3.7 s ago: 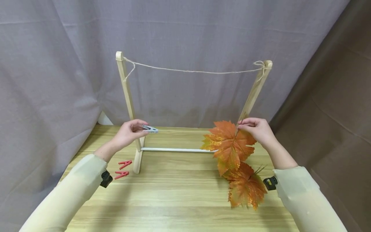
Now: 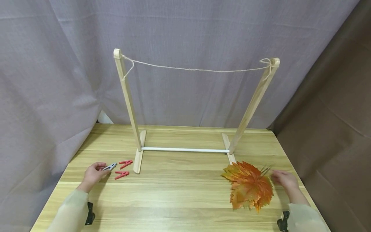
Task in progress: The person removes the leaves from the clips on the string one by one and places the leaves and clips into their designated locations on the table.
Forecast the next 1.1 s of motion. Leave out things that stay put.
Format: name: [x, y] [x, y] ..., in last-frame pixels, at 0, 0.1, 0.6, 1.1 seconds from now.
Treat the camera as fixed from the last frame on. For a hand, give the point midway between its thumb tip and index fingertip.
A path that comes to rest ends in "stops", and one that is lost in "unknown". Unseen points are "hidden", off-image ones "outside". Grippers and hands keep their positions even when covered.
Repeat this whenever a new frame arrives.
left hand: [115, 167] [114, 166] [113, 152] [125, 141]
right hand: [277, 171] [276, 170] [279, 155] [274, 143]

